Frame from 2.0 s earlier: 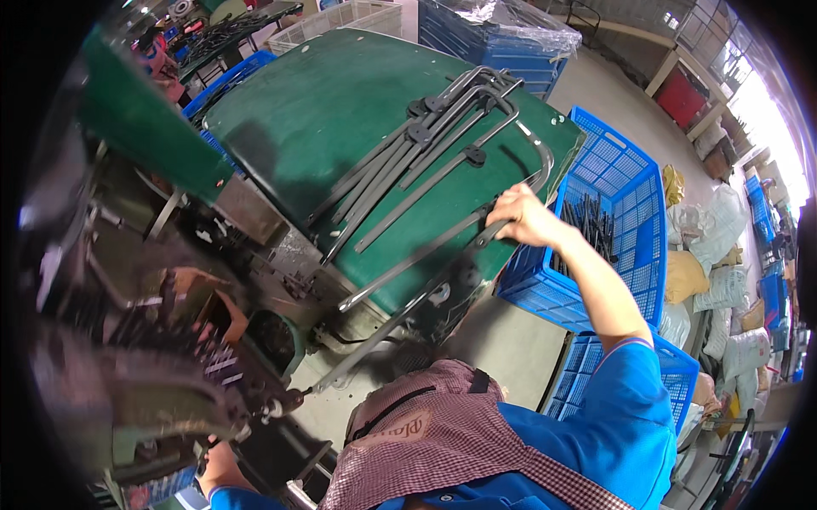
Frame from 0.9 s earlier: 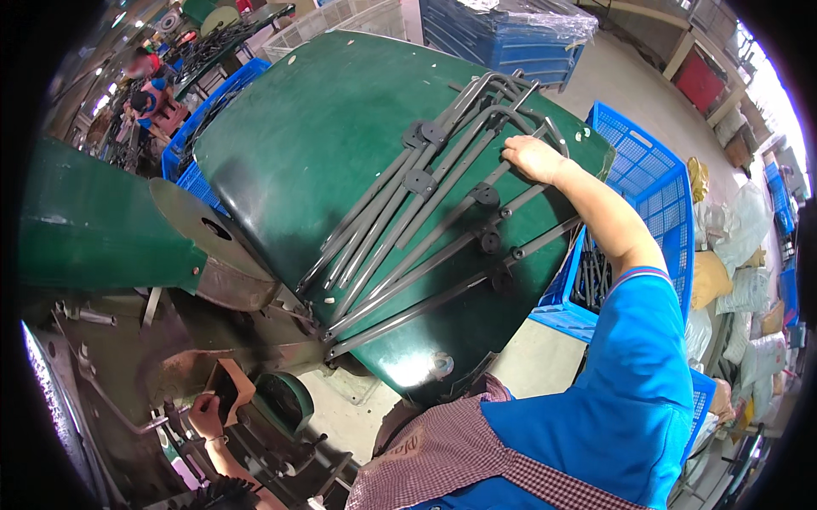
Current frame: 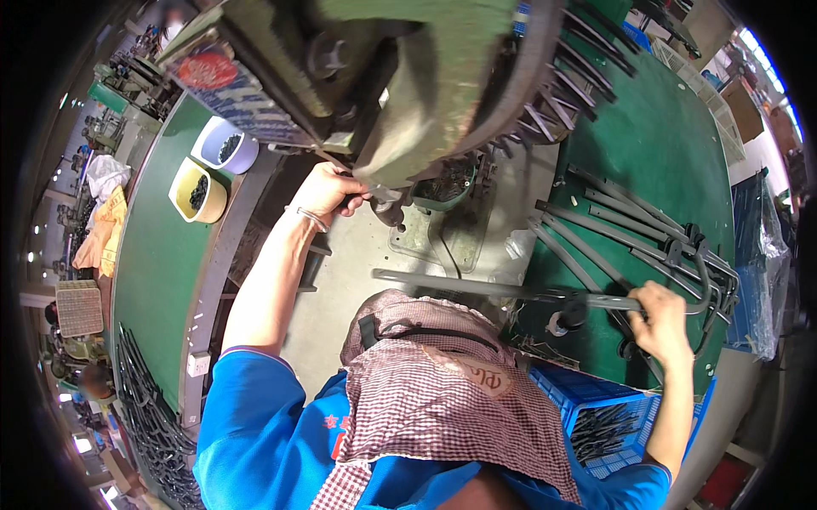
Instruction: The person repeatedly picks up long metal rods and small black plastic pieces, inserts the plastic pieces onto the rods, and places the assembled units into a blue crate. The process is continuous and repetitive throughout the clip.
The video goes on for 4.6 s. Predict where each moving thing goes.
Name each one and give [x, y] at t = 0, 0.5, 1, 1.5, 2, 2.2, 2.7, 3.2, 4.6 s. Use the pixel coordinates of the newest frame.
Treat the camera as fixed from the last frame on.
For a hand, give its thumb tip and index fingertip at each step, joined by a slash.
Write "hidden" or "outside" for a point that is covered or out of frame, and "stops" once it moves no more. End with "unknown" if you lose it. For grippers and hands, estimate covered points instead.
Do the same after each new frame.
bent grey metal rod with bracket: [571, 300] [363, 210] [358, 184] [343, 191] [354, 199] [355, 195] [362, 187] [368, 183] [355, 180]
small black plastic piece: hidden hidden hidden [316, 215] [372, 215] [407, 195] [399, 190] [398, 192] hidden
left hand: [364, 186]/[364, 186] [305, 209]/[299, 186] [309, 174]/[305, 157] [294, 168]/[353, 173] [331, 210]/[340, 202] [328, 215]/[323, 190] [327, 186]/[324, 170] [331, 177]/[328, 159] [312, 170]/[322, 158]
right hand: [634, 312]/[636, 299] [436, 241]/[437, 215] [419, 218]/[428, 189] [334, 231]/[334, 204] [369, 229]/[372, 201] [405, 211]/[411, 188] [393, 204]/[402, 187] [391, 204]/[409, 182] [428, 222]/[435, 197]

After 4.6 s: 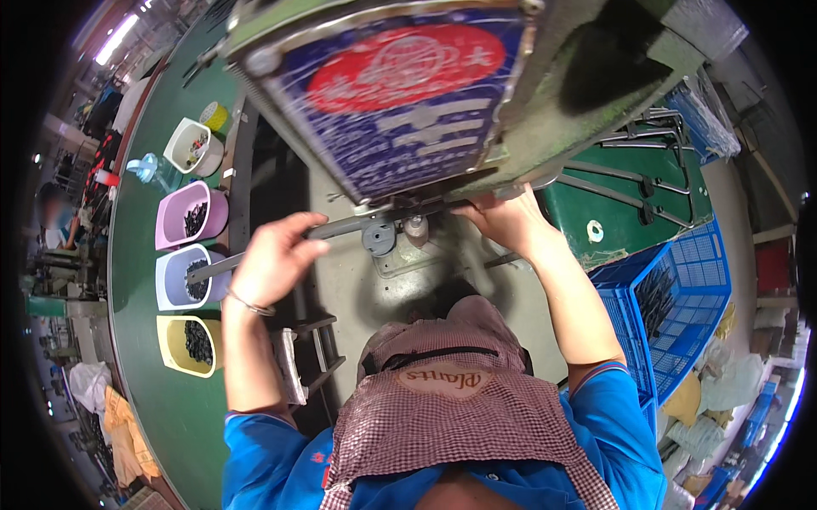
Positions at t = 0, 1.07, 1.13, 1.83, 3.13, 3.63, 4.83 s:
bent grey metal rod with bracket: [377, 221] [654, 194] [651, 191] [651, 191] hidden hidden hidden
bent grey metal rod with bracket: hidden [618, 131] [618, 131] [652, 133] [377, 230] [371, 218] [381, 231]
left hand: [326, 238]/[323, 222] [326, 142]/[327, 138] [321, 146]/[322, 140] [312, 145]/[312, 145] [326, 259]/[301, 238] [320, 243]/[301, 225] [339, 253]/[376, 215]
right hand: [465, 217]/[460, 192] [671, 197]/[664, 182] [670, 190]/[662, 177] [674, 148]/[680, 133] [451, 228]/[438, 199] [437, 220]/[428, 182] [397, 282]/[384, 259]

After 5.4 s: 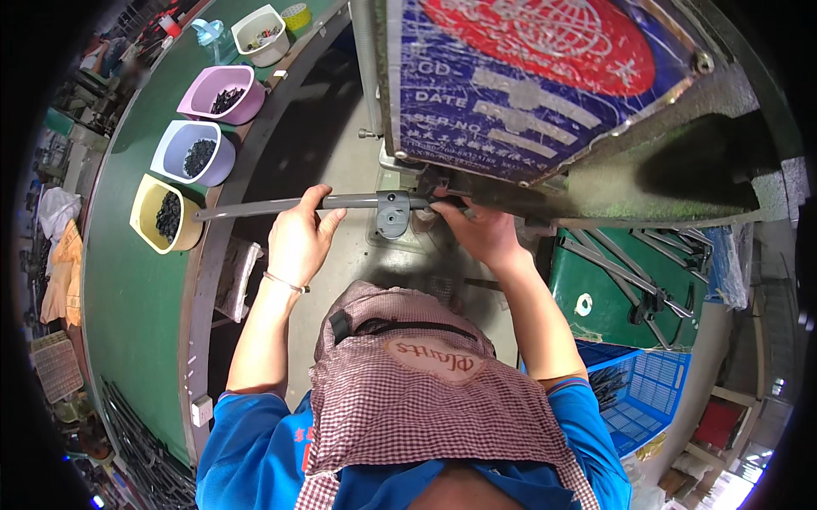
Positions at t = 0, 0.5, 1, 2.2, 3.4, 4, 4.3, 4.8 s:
bent grey metal rod with bracket: [393, 201] [404, 190] [401, 187] [408, 188] [624, 294] [614, 305] [614, 305] hidden
bent grey metal rod with bracket: hidden hidden hidden hidden [691, 265] [691, 265] [689, 270] [721, 268]
left hand: [344, 216]/[326, 194] [345, 183]/[340, 162] [350, 178]/[344, 162] [351, 179]/[344, 167] [383, 91]/[386, 86] [368, 98]/[371, 93] [372, 102]/[376, 99] [352, 161]/[358, 162]
right hand: [434, 210]/[438, 193] [434, 213]/[457, 185] [480, 233]/[495, 210] [482, 230]/[496, 209] [649, 320]/[657, 306] [685, 269]/[682, 268] [689, 271]/[687, 268] [725, 282]/[728, 273]

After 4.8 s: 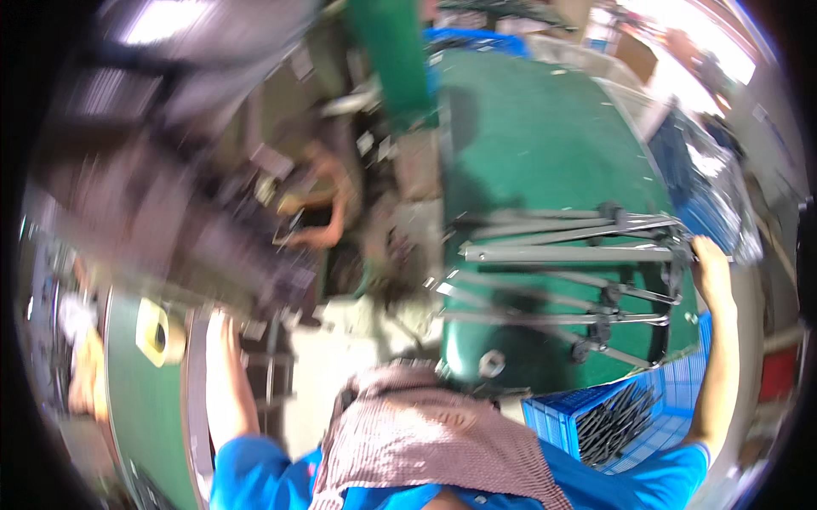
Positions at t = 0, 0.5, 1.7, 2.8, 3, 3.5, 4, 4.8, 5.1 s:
bent grey metal rod with bracket: [674, 254] [449, 344] [274, 301] [259, 311] [259, 311] [277, 305] stops
small black plastic piece: hidden hidden hidden [280, 340] [289, 330] [308, 297] stops
left hand: [258, 281]/[261, 281] [287, 298]/[288, 302] [240, 300]/[236, 285] [265, 333]/[278, 331] [266, 331]/[277, 333] [242, 318]/[234, 303] [243, 300]/[239, 291] stops
right hand: [697, 264]/[696, 251] [512, 332]/[504, 319] [313, 315]/[317, 291] [281, 350]/[274, 329] [288, 336]/[282, 318] [305, 308]/[311, 288] [296, 307]/[311, 286] [353, 317]/[354, 294] [357, 320]/[356, 297]

